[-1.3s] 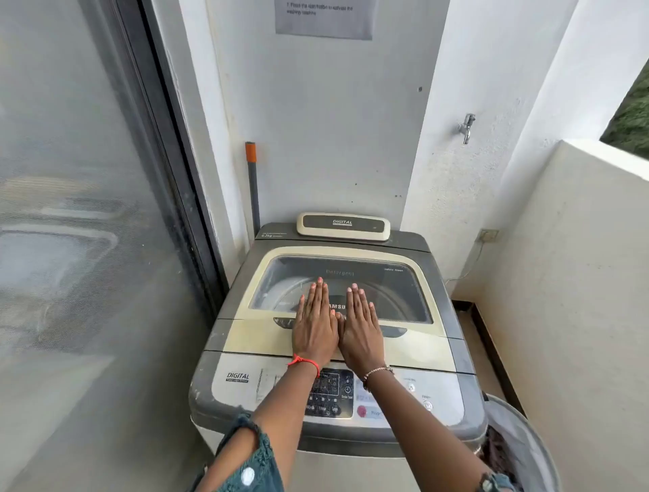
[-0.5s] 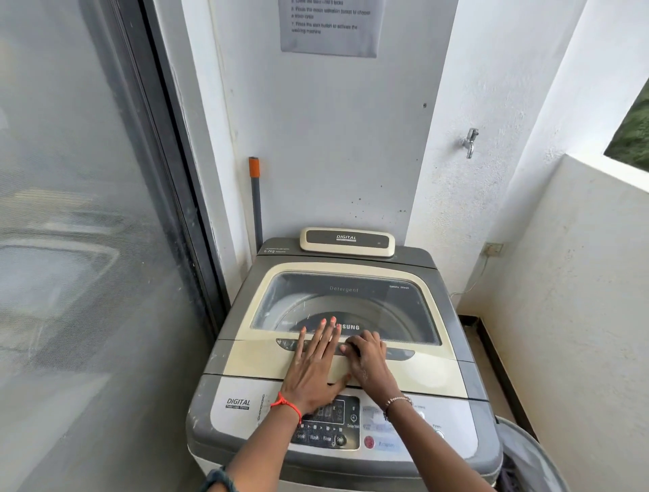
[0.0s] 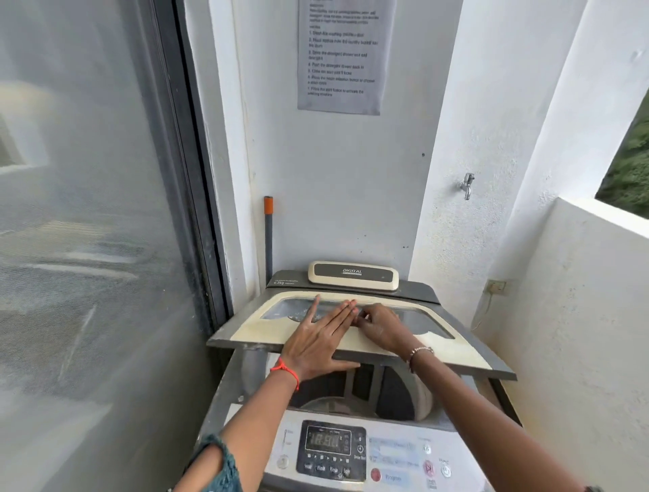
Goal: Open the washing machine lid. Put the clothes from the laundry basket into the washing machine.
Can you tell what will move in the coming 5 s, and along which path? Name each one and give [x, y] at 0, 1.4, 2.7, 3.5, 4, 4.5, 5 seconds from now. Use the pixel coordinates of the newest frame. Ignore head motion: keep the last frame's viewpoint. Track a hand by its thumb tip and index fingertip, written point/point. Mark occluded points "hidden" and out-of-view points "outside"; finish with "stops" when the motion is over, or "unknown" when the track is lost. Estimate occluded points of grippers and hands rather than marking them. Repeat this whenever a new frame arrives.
washing machine lid: [357, 327] [357, 236] [354, 237] [355, 246] stops
left hand: [358, 366]/[348, 311] [366, 191]/[352, 175] [355, 210]/[347, 177] [324, 369]/[312, 339] [351, 401]/[338, 383] [409, 408]/[385, 422] [573, 450]/[534, 402]
right hand: [355, 317]/[359, 327] [377, 199]/[369, 180] [383, 215]/[380, 185] [424, 368]/[428, 336] [450, 444]/[461, 412] outside outside

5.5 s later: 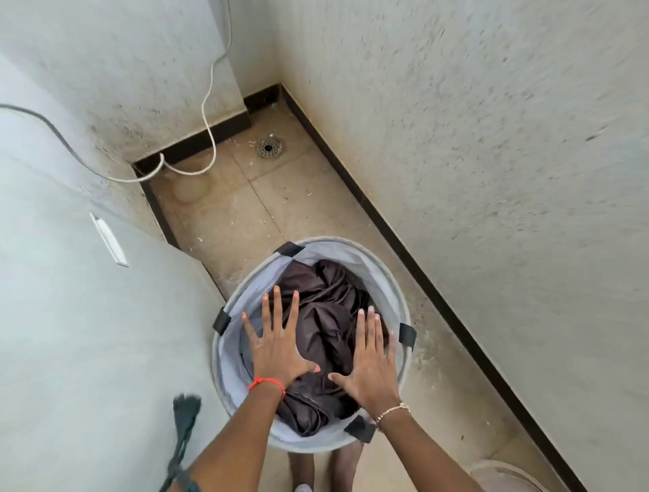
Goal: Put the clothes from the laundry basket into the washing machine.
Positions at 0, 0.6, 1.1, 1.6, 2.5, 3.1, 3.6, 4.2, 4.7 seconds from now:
dark brown satin garment: [322, 340] [322, 340] [318, 338] [319, 344] hidden hidden outside outside outside
left hand: [325, 365]/[292, 290] [318, 367]/[305, 301] [301, 349]/[307, 305] [292, 353]/[303, 316] unknown
right hand: [326, 370]/[368, 311] [332, 356]/[342, 304] [349, 338]/[328, 304] [354, 365]/[335, 328] unknown

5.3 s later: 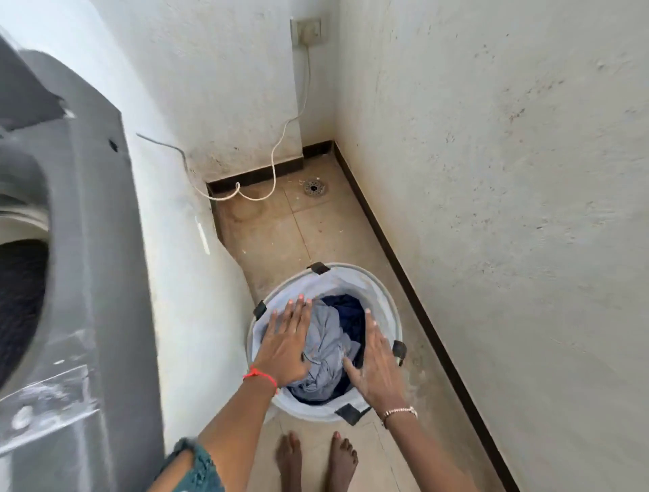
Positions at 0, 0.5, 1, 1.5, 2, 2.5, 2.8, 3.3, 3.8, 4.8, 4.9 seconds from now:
grey garment: [322, 350] [322, 350] [308, 345] [306, 345] [309, 346] [334, 348] [308, 347] hidden outside [118, 299] [109, 311]
left hand: [311, 352]/[305, 298] [301, 378]/[299, 327] [297, 368]/[297, 326] [290, 345]/[294, 325] [292, 350]/[293, 341] [305, 357]/[310, 339] [248, 340]/[275, 299] unknown
right hand: [342, 350]/[371, 312] [324, 370]/[324, 328] [331, 356]/[311, 325] [327, 348]/[303, 327] [326, 344]/[313, 327] [369, 363]/[342, 321] [377, 356]/[323, 285] unknown

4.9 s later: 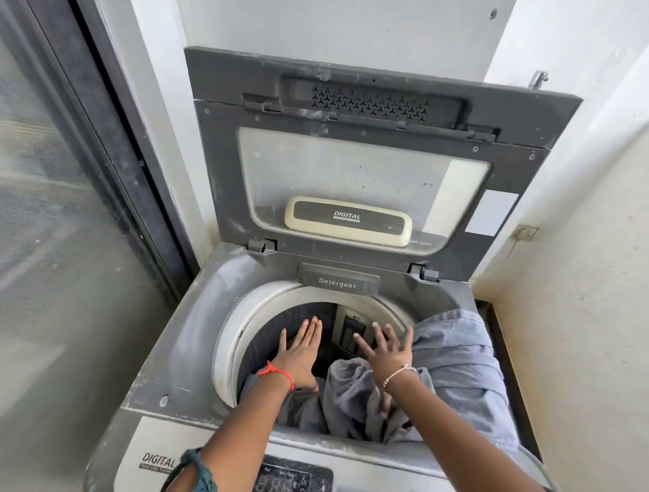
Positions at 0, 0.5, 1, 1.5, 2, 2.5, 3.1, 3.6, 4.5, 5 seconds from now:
grey garment: [406, 391] [405, 381] [314, 391] stops
left hand: [316, 388]/[318, 319] [305, 379]/[306, 313] [282, 387]/[269, 314] [428, 365]/[412, 293] [613, 477]/[640, 415] outside/[485, 488] outside outside outside outside/[594, 462]
right hand: [371, 373]/[360, 331] [354, 347]/[344, 343] [303, 390]/[309, 333] [471, 350]/[473, 325] outside outside outside outside outside outside

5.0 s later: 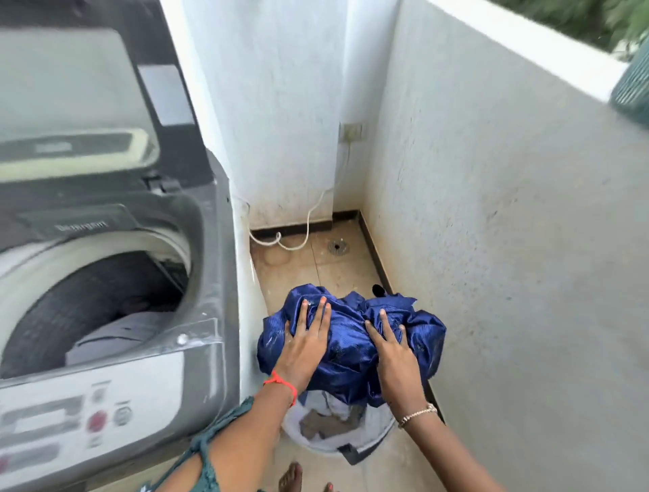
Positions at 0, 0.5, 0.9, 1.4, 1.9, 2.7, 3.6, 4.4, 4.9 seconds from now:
navy blue satin garment: [350, 343] [244, 248] outside outside [97, 346] stops
left hand: [305, 334]/[325, 298] [146, 207]/[176, 110] outside outside [58, 360]/[76, 286] [341, 343]/[352, 279] [313, 385]/[326, 358] [316, 387]/[327, 356] [315, 368]/[323, 355]
right hand: [390, 351]/[367, 314] [312, 220]/[263, 153] outside [38, 261]/[15, 240] [93, 317]/[107, 272] [371, 343]/[391, 313] [333, 392]/[342, 368] [333, 390]/[335, 368] [337, 384]/[330, 368]

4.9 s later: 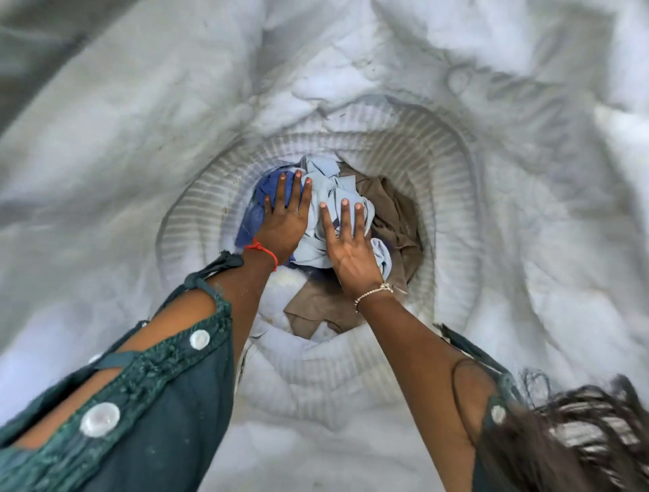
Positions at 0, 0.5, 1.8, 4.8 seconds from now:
light blue and blue garment: [314, 215] [394, 310] hidden hidden
tan cloth: [370, 254] hidden hidden [347, 249]
left hand: [291, 208]/[305, 174] [291, 450]/[282, 247] unknown

